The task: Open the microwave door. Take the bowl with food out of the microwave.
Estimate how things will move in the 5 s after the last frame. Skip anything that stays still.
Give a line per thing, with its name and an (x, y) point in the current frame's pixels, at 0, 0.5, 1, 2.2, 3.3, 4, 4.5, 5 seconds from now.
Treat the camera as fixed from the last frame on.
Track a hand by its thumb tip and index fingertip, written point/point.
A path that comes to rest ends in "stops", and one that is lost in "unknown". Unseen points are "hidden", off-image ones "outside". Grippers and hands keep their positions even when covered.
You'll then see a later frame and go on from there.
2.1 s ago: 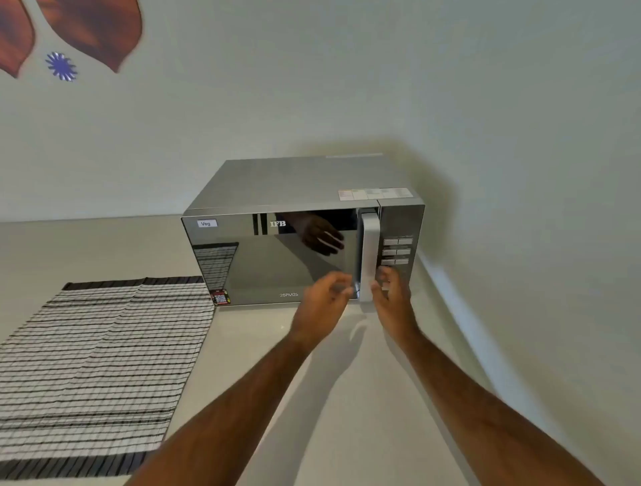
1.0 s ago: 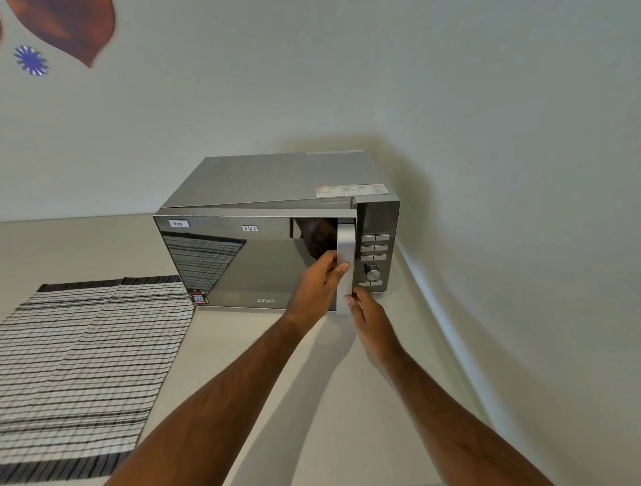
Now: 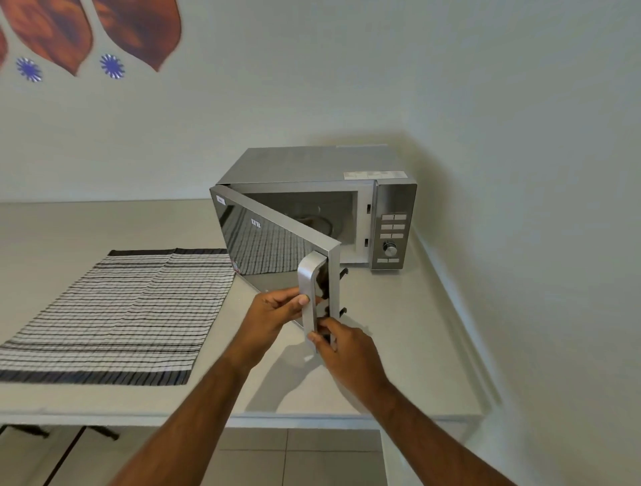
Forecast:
mirrored microwave door with silver handle: (272, 256) (244, 266) (207, 270) (187, 279) stops
left hand: (303, 295)/(313, 288) (226, 328)/(238, 324) (151, 343)/(165, 352) (294, 273)/(295, 274) (295, 215)/(291, 216) (295, 210)/(288, 208) (290, 213)/(288, 213) (289, 218)/(293, 225)
right hand: (309, 334)/(312, 326) (235, 377)/(235, 363) (187, 392)/(183, 381) (326, 300)/(326, 306) (322, 234)/(318, 233) (311, 207)/(315, 213) (317, 213)/(313, 218) (323, 224)/(317, 231)

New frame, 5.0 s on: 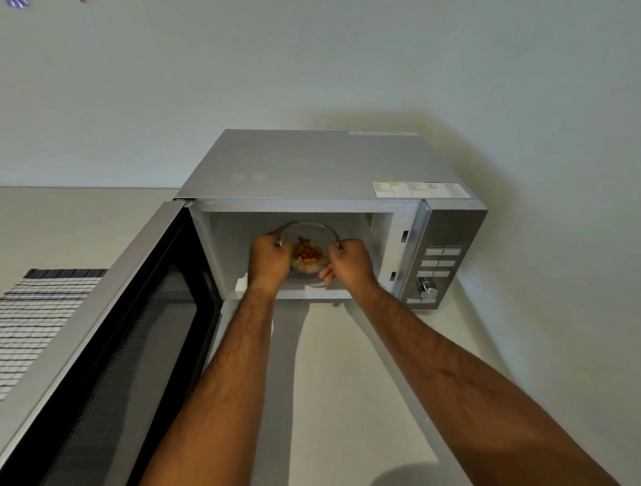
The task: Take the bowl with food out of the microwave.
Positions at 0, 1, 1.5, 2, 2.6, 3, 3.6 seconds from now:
glass bowl of orange food: (307, 250) (309, 374) outside outside outside outside (17, 429)
left hand: (286, 240)/(292, 249) (270, 390)/(271, 363) outside outside outside outside outside
right hand: (334, 249)/(326, 260) (348, 388)/(344, 392) outside outside outside outside outside/(8, 434)

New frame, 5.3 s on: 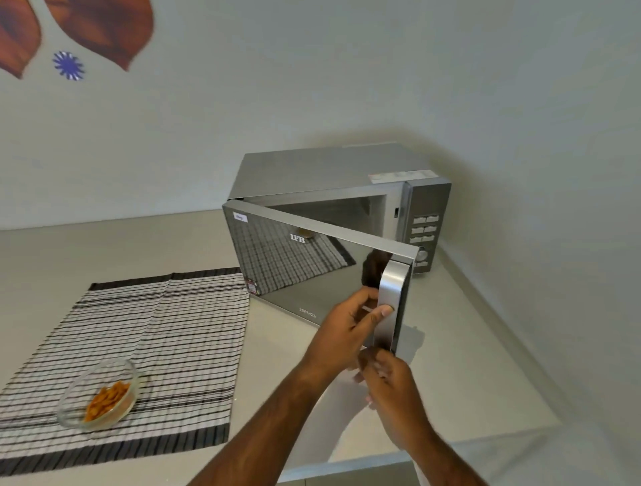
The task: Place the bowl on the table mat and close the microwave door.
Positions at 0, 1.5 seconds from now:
mirrored microwave door with silver handle: (312, 276) (315, 245)
left hand: (386, 304)/(389, 297) (404, 226)/(397, 227)
right hand: (344, 364)/(338, 369) (401, 261)/(395, 268)

